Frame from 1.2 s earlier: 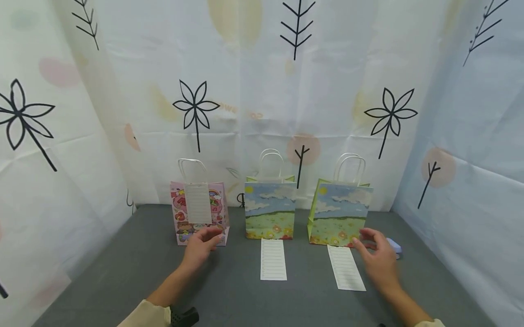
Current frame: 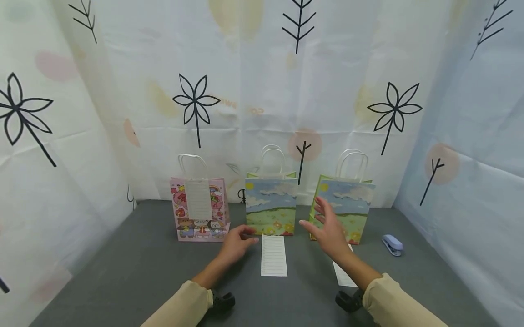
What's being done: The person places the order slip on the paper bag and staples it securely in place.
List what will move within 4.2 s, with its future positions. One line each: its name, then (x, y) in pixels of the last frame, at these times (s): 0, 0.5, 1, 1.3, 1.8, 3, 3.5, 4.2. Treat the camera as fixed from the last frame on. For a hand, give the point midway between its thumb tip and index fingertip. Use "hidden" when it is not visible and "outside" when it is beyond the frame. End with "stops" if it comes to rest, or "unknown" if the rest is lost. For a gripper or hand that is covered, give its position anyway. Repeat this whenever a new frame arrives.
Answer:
white lined order slip: (273, 255) (273, 255) (273, 255) (273, 256) (271, 259) (264, 261) (264, 241) (268, 201)
left hand: (255, 237) (258, 237) (263, 236) (263, 239) (263, 242) (258, 245) (257, 223) (259, 195)
right hand: (307, 209) (296, 195) (289, 181) (288, 176) (281, 173) (280, 180) stops

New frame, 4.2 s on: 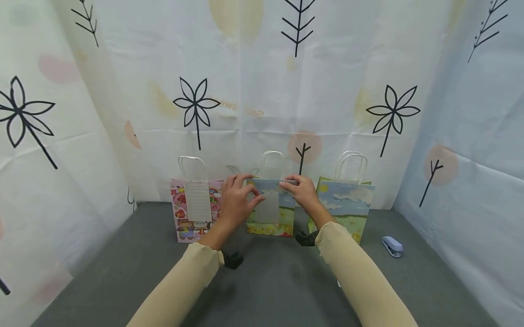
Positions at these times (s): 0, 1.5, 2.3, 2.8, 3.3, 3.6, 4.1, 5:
white lined order slip: (267, 202) (269, 191) (270, 199) stops
left hand: (259, 196) (261, 179) stops
right hand: (279, 183) (279, 183) (278, 182) (279, 184) (280, 184) (280, 184) (279, 184) (297, 188)

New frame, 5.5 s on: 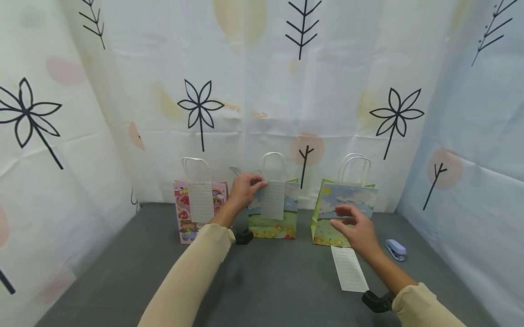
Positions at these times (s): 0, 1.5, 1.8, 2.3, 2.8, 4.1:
small light blue stapler: (396, 250) (396, 250) (395, 249) (391, 249) (389, 250) (380, 250)
right hand: (333, 216) (403, 248) (401, 248) (393, 248) (391, 251) (381, 255)

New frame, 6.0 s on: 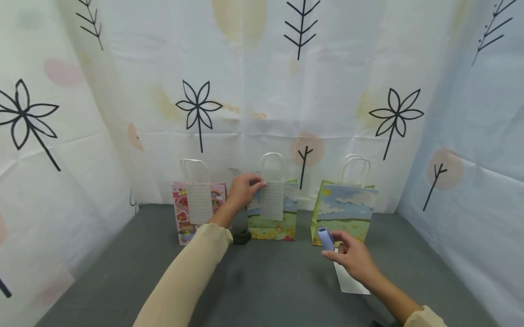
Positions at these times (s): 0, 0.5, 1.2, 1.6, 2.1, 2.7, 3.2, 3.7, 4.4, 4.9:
small light blue stapler: (327, 241) (311, 226) (294, 203) (284, 189) (272, 181) (269, 179) (270, 184) stops
right hand: (324, 245) (308, 231) (290, 208) (281, 193) (269, 182) (268, 182) (269, 187) (270, 188) (270, 190) (271, 192)

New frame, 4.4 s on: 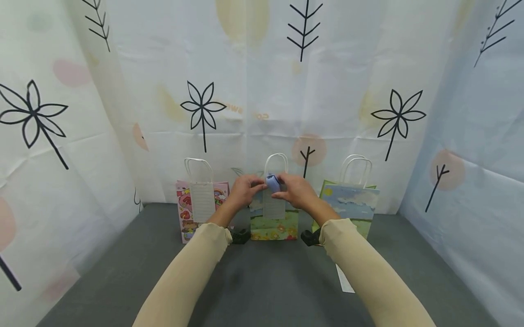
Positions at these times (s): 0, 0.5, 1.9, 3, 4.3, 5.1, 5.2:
small light blue stapler: (273, 183) (274, 185) (273, 186) (298, 212) (363, 249) (391, 246) (392, 246)
right hand: (272, 190) (273, 192) (271, 189) (295, 215) (362, 255) (392, 252) (393, 251)

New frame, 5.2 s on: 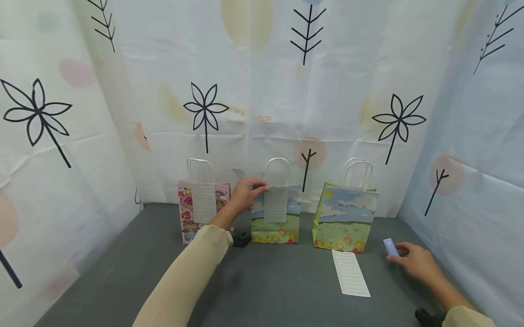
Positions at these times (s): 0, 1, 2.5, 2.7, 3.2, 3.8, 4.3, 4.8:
left hand: (267, 189) (267, 189) (269, 186) (269, 186) (267, 183) (273, 195) (297, 228) (321, 259)

